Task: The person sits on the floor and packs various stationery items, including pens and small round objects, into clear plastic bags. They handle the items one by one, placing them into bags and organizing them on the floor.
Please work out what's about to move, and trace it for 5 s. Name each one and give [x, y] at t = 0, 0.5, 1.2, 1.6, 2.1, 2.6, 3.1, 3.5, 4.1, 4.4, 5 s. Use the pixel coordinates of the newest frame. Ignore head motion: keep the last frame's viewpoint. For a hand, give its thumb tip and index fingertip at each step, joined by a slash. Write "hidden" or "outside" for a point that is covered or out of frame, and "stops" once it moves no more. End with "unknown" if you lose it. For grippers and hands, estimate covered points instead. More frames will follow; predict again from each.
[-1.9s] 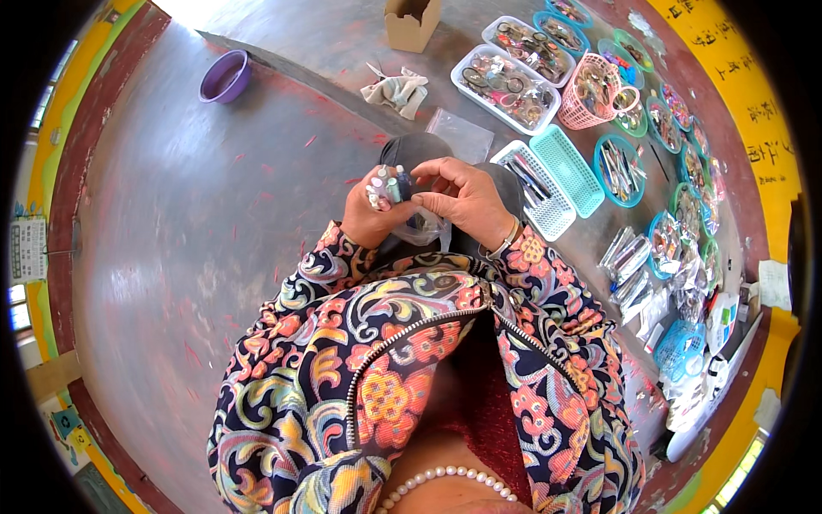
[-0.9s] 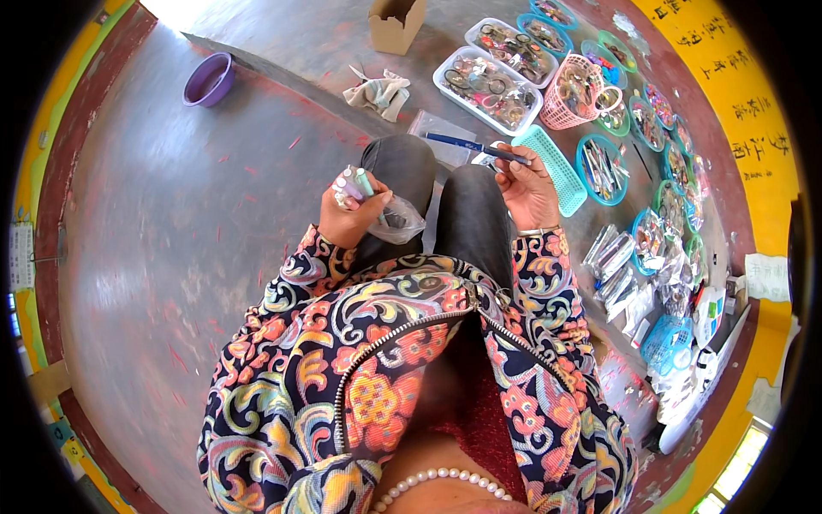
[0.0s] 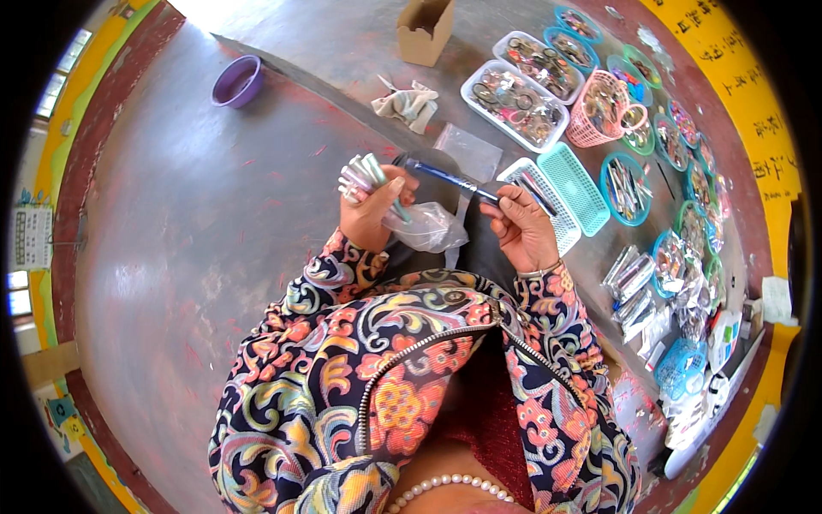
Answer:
bunch of pens: [363, 177] [370, 178] [283, 153] [326, 159] [372, 160] [373, 164] [395, 156] [398, 159] [397, 162] [389, 164] [389, 168]
crumpled clear plastic bag: [426, 227] [418, 251] [367, 199] [398, 232] [423, 241] [432, 233] [443, 204] [451, 192] [451, 183] [447, 171] [443, 173]
dark blue pen: [450, 179] [418, 197] [323, 155] [377, 175] [493, 174] [534, 175] [491, 222] [483, 223] [472, 211] stops
mint green pen: [383, 182] [384, 172] [284, 144] [335, 149] [385, 158] [384, 159] [402, 152] [404, 152] hidden hidden hidden
left hand: [398, 183]/[400, 175] [402, 187]/[406, 172] [299, 145]/[304, 137] [351, 161]/[357, 148] [403, 165]/[408, 157] [403, 167]/[404, 164] [428, 151]/[429, 160] [436, 170]/[431, 152] [419, 155]/[433, 168] [404, 148]/[421, 160] [394, 146]/[411, 154]
right hand: [506, 201]/[503, 193] [444, 232]/[431, 238] [447, 232]/[445, 239] [463, 223]/[460, 217] [491, 178]/[479, 181] [510, 180]/[499, 169] [441, 222]/[438, 204] [437, 228]/[433, 211] [436, 220]/[433, 204] [435, 223]/[431, 208] [430, 227]/[428, 216]

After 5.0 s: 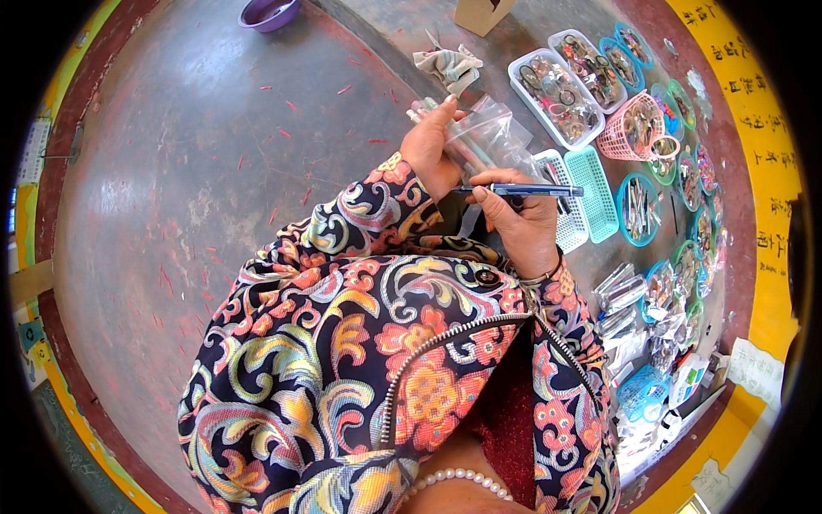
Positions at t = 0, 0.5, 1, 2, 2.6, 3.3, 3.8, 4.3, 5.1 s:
bunch of pens: [437, 121] [445, 106] [445, 110] [416, 106] [439, 127] [438, 127] [437, 121] [431, 125] [409, 106]
crumpled clear plastic bag: [492, 141] [481, 173] [478, 186] [477, 171] [490, 192] [483, 199] [487, 190] [482, 189] [467, 182]
dark blue pen: [520, 190] [540, 169] [516, 166] [508, 145] [522, 165] [511, 164] [523, 164] [512, 168] [604, 167]
mint green pen: hidden [454, 105] [451, 111] [419, 105] [443, 126] [441, 126] [440, 120] [435, 126] [422, 127]
left hand: [449, 100]/[463, 113] [473, 113]/[476, 117] [478, 129]/[481, 123] [453, 115]/[458, 108] [483, 144]/[480, 135] [477, 148]/[476, 140] [479, 134]/[476, 128] [470, 142]/[470, 135] [448, 119]/[449, 114]
right hand: [477, 191]/[476, 181] [535, 168]/[514, 195] [534, 171]/[514, 186] [530, 198]/[544, 159] [524, 199]/[536, 166] [517, 200]/[516, 181] [523, 200]/[527, 180] [525, 196]/[517, 188] [591, 196]/[585, 187]

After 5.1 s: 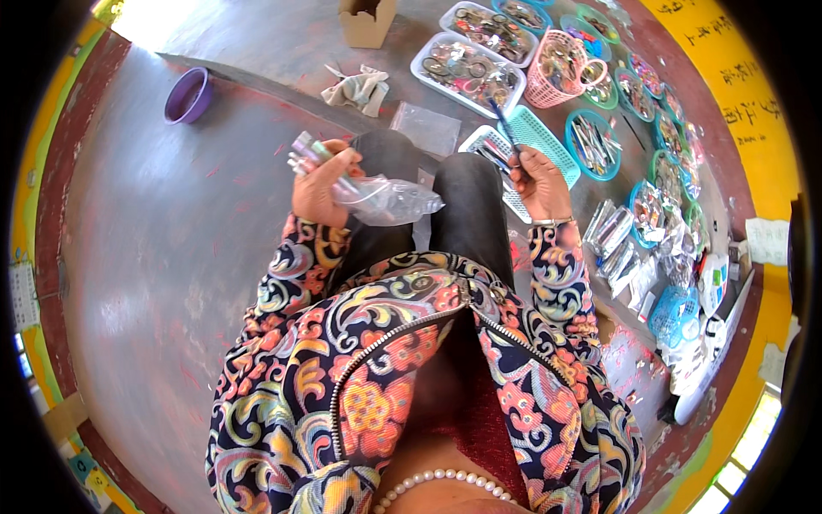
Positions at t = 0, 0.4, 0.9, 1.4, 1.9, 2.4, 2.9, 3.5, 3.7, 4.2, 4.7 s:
bunch of pens: [312, 157] [330, 168] [349, 173] [374, 183] [382, 196] [379, 195] [372, 197] [372, 191] [386, 193] stops
crumpled clear plastic bag: [392, 202] [393, 219] [400, 229] [405, 232] [410, 241] stops
dark blue pen: [506, 131] [517, 185] [501, 165] [501, 165] hidden hidden hidden hidden hidden hidden hidden
mint green pen: [342, 165] [340, 166] [359, 173] [397, 180] [454, 173] [475, 159] [498, 173] hidden hidden hidden hidden
pale grey pen: hidden hidden hidden hidden hidden hidden hidden [390, 192] [405, 192] [438, 192] [467, 167]
lilac pen: hidden hidden hidden [380, 184] [387, 192] [384, 192] [378, 194] [379, 191] [391, 191] [403, 195] [396, 194]
left hand: [350, 153]/[352, 147] [352, 176]/[357, 157] [374, 184]/[374, 165] [401, 200]/[396, 180] [413, 214]/[412, 203] [405, 213]/[410, 199] [396, 212]/[400, 192] [397, 211]/[388, 195] [411, 213]/[392, 199] [411, 215]/[400, 204] [407, 212]/[401, 203]
right hand: [527, 160]/[518, 154] [527, 199]/[525, 197] [538, 167]/[539, 163] [420, 185]/[417, 171] [486, 150]/[478, 144] [532, 148]/[519, 141] [542, 192]/[539, 197] [512, 167]/[507, 164] [457, 169]/[453, 161] [454, 172]/[449, 163] [520, 151]/[508, 145]

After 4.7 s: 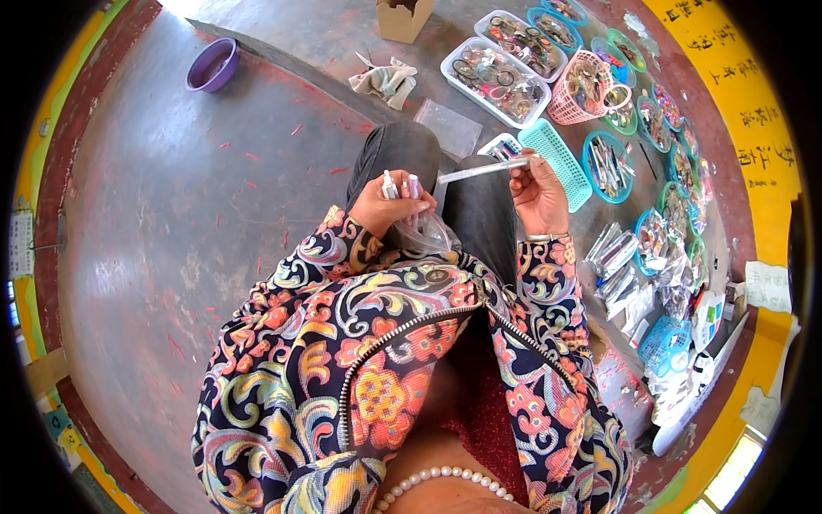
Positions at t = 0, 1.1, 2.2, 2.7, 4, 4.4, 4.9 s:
bunch of pens: [402, 188] [386, 177] [382, 189] [382, 187] [397, 197] [380, 201] [386, 190]
crumpled clear plastic bag: [425, 233] [425, 220] [424, 229] [424, 229] [426, 240] [408, 244] [417, 235]
lilac pen: [414, 186] [400, 176] [491, 161] [501, 133] hidden hidden hidden
pink patterned pen: [405, 190] [391, 177] [396, 189] [395, 190] [414, 188] [413, 199] [474, 172]
left hand: [422, 205]/[417, 195] [410, 189]/[411, 171] [412, 197]/[412, 192] [408, 201]/[410, 190] [414, 204]/[415, 131] [411, 215]/[417, 189] [417, 212]/[423, 209]
right hand: [539, 159]/[527, 152] [531, 169]/[526, 167] [548, 151]/[537, 143] [557, 159]/[549, 147] [423, 204]/[422, 186] [419, 205]/[418, 196] [512, 153]/[505, 152]

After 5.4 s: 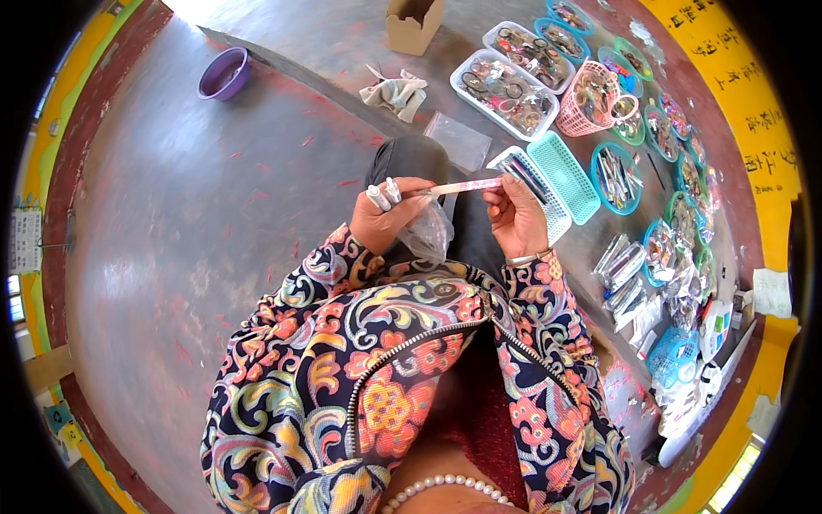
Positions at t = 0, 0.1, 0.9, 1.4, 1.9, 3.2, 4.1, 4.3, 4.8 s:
bunch of pens: [384, 194] [379, 195] [369, 199] [357, 173] [356, 173] [353, 158] [369, 163] stops
crumpled clear plastic bag: [428, 231] [427, 226] [425, 226] [422, 225] [412, 241] [427, 166] [440, 159] [440, 158] [432, 156]
pink patterned pen: [462, 186] [459, 187] [454, 191] [450, 198] [426, 212] [479, 218] [472, 216] [473, 210] [484, 205]
left hand: [419, 200]/[428, 186] [414, 198]/[424, 185] [415, 201]/[420, 188] [399, 173]/[412, 171] [394, 182]/[413, 184] [378, 142]/[401, 141] [372, 139]/[404, 126] stops
right hand: [512, 177]/[506, 181] [508, 180]/[500, 181] [499, 186]/[477, 184] [520, 229]/[480, 206] [467, 282]/[456, 259] [523, 231]/[498, 204] [500, 212]/[479, 202] [500, 210]/[480, 199] [522, 192]/[496, 189]

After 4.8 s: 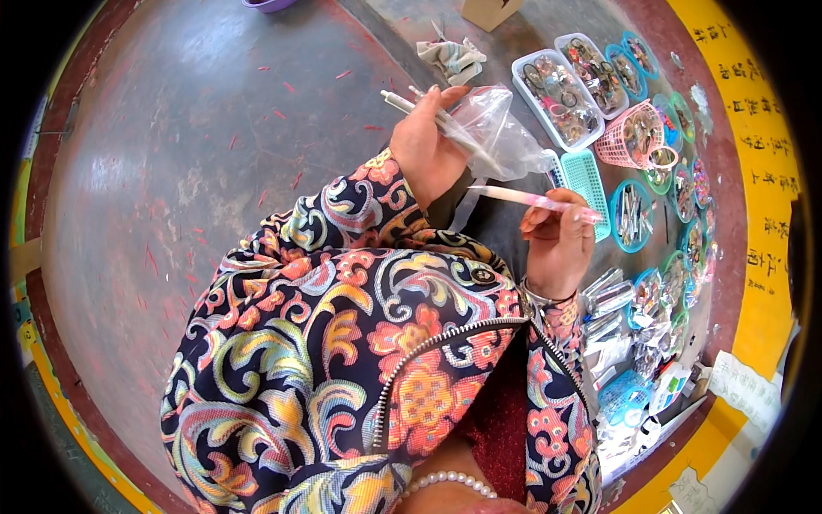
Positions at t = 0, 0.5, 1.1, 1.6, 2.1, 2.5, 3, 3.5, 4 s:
bunch of pens: [424, 112] [467, 148] [471, 174] [473, 187] [474, 185] [474, 181] [470, 155] [460, 132] [425, 120]
crumpled clear plastic bag: [496, 134] [504, 191] [501, 215] [501, 209] [501, 206] [500, 206] [499, 209] [484, 207] [466, 193]
pink patterned pen: [537, 202] [555, 188] [554, 191] [571, 200] [572, 201] [571, 200] [560, 188] [571, 188] [579, 207]
left hand: [437, 89]/[473, 88] [497, 153]/[503, 152] [509, 181]/[520, 171] [504, 176]/[517, 167] [502, 173]/[516, 166] [499, 170]/[514, 165] [500, 166]/[512, 168] [495, 155]/[493, 171] [451, 132]/[459, 136]
right hand: [579, 205]/[553, 191] [586, 196]/[568, 191] [586, 198]/[565, 188] [603, 212]/[577, 194] [605, 218]/[581, 197] [605, 218]/[581, 196] [595, 200]/[570, 188] [606, 206]/[586, 193] [589, 233]/[585, 230]

